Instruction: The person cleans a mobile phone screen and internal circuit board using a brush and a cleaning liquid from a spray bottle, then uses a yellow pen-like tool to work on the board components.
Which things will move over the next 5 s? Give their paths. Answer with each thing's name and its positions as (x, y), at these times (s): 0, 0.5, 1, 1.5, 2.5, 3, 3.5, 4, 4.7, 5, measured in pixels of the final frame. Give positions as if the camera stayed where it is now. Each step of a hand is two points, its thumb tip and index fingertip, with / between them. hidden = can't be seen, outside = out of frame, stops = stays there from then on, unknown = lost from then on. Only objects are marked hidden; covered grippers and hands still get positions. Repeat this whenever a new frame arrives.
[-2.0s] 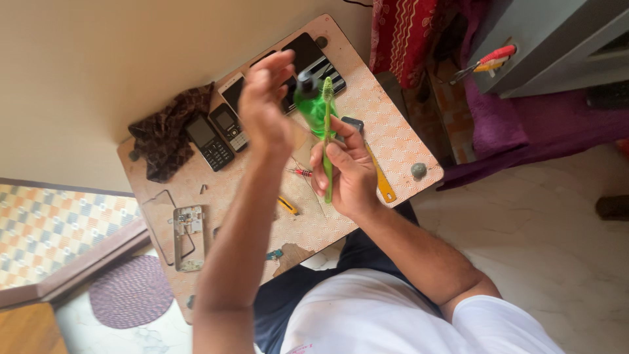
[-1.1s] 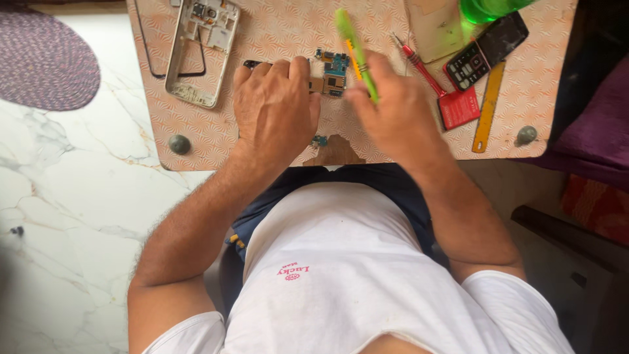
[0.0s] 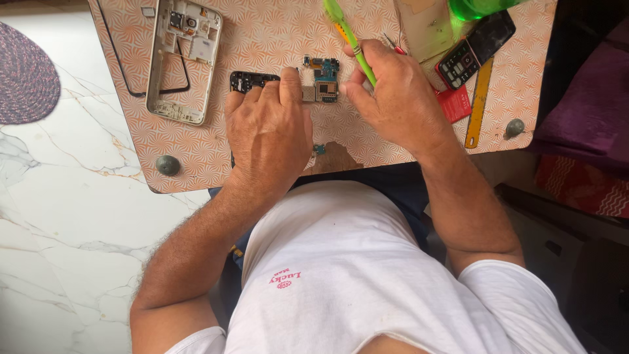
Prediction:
green toothbrush: (352, 41) (367, 56) (410, 35) (408, 44) (363, 79) (356, 66) (376, 66) (338, 79) (315, 97) (317, 105)
blue phone circuit board: (318, 87) (317, 98) (323, 83) (328, 87) (321, 114) (324, 113) (318, 112) (321, 109) (322, 83) (325, 84)
left hand: (301, 109)/(289, 74) (298, 103)/(279, 54) (310, 100)/(289, 56) (305, 89)/(338, 40) (298, 89)/(327, 55) (297, 79)/(325, 52) (274, 75)/(315, 50) (281, 85)/(314, 55) (285, 68)/(305, 37) (287, 70)/(307, 33)
right hand: (345, 88)/(348, 49) (348, 99)/(358, 57) (365, 83)/(375, 38) (365, 88)/(370, 42) (379, 84)/(371, 69) (369, 70)/(360, 56) (395, 88)/(387, 71) (362, 84)/(349, 70) (334, 108)/(320, 86) (335, 120)/(329, 100)

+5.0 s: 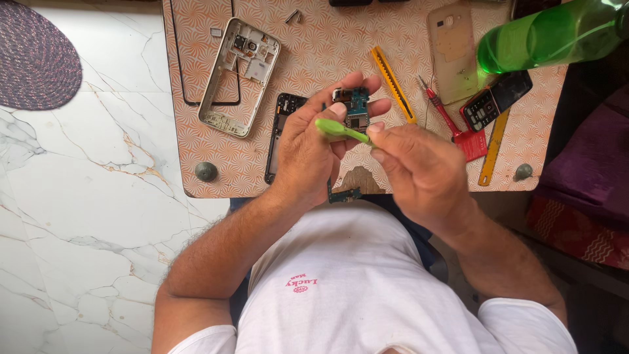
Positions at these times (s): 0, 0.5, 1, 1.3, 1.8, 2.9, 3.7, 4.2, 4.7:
green toothbrush: (364, 138) (407, 116) (392, 116) (399, 105) (406, 109) (409, 120) (416, 121) (419, 120) (409, 123)
blue phone circuit board: (351, 115) (350, 127) (353, 129) (352, 128) (352, 130) (355, 137) (354, 139) (358, 139) (359, 141)
left hand: (339, 103)/(359, 74) (336, 112)/(366, 81) (339, 114)/(369, 85) (338, 112)/(368, 89) (335, 113)/(370, 89) (345, 127)/(368, 94) (342, 144)/(372, 96) (346, 124)/(375, 98) (349, 122)/(374, 101)
right hand: (376, 153)/(377, 135) (419, 131)/(424, 117) (411, 125)/(406, 110) (416, 110)/(412, 99) (423, 114)/(417, 101) (428, 124)/(422, 109) (433, 126)/(433, 119) (429, 121)/(430, 109) (421, 123)/(419, 112)

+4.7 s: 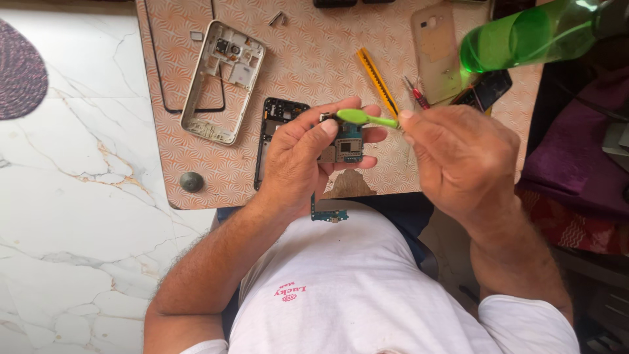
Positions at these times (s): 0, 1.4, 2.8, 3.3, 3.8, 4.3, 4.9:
green toothbrush: (391, 123) (381, 121) (388, 142) (378, 135) (392, 122) (413, 116) (381, 126)
blue phone circuit board: (342, 143) (341, 140) (345, 159) stops
left hand: (330, 124)/(354, 101) (333, 124)/(356, 100) (336, 137)/(364, 119) (333, 132)/(361, 116) (338, 133)/(366, 117) (329, 135)/(365, 116) (325, 139)/(367, 114)
right hand: (403, 123)/(400, 112) (399, 128)/(394, 113) (408, 143)/(408, 130) (407, 132)/(402, 126) (412, 121)/(406, 109) (424, 116)/(427, 104) (404, 130)/(397, 118)

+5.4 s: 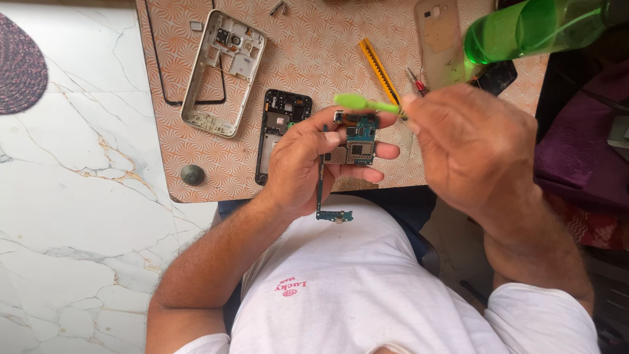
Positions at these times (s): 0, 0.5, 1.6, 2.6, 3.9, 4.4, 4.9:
green toothbrush: (393, 108) (401, 112) (369, 119) (372, 150) stops
blue phone circuit board: (353, 145) (341, 125) (326, 85) (267, 55) (287, 53) (318, 56) (342, 54)
green spray bottle: (539, 28) (539, 28) (539, 28) (462, 31) (477, 124) (500, 122) (530, 125)
left hand: (334, 133)/(373, 105) (268, 83)/(360, 77) (285, 65)/(336, 51) (202, 20)/(278, 4) (252, 15)/outside (284, 11)/(344, 5) (309, 12)/(369, 11)
right hand: (408, 111)/(405, 91) (428, 111)/(419, 106) (368, 147)/(367, 127) (429, 38)/outside (459, 160)/(518, 40) (506, 150)/outside (515, 163)/outside

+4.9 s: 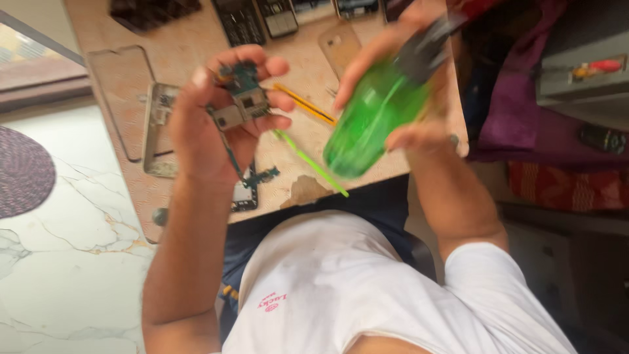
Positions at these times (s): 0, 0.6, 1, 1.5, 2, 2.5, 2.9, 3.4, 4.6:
blue phone circuit board: (240, 99) (241, 106) (240, 104) (250, 105) (259, 118) (267, 119) (267, 119) (270, 116) (248, 99)
green spray bottle: (383, 108) (528, 24) (469, 65) (357, 150) (339, 143) (341, 139) (348, 131) (354, 116) (327, 183)
left hand: (198, 80)/(253, 66) (204, 79)/(253, 67) (203, 76)/(254, 59) (209, 71)/(270, 52) (176, 74)/(284, 67) (189, 71)/(297, 72) (188, 65)/(296, 71) (199, 73)/(293, 75) (166, 58)/(267, 56)
right hand: (387, 140)/(405, 18) (561, 43)/outside (468, 104)/outside (357, 180)/(360, 60) (317, 167)/(312, 108) (320, 160)/(311, 104) (322, 150)/(322, 91) (326, 128)/(335, 74) (307, 203)/(286, 156)

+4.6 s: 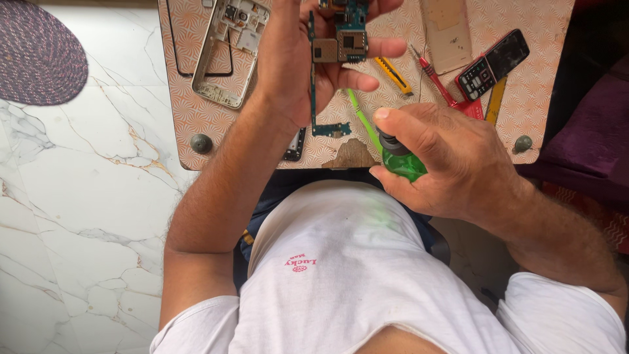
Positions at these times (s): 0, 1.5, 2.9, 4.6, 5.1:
blue phone circuit board: (341, 39) (354, 62) (352, 57) (327, 28) (332, 30)
green spray bottle: (401, 157) (425, 101) (474, 86) hidden hidden
left hand: outside outside/(391, 11) outside/(393, 3) outside outside
right hand: (373, 173)/(384, 113) (387, 117)/(423, 45) (423, 98)/(494, 10) unknown

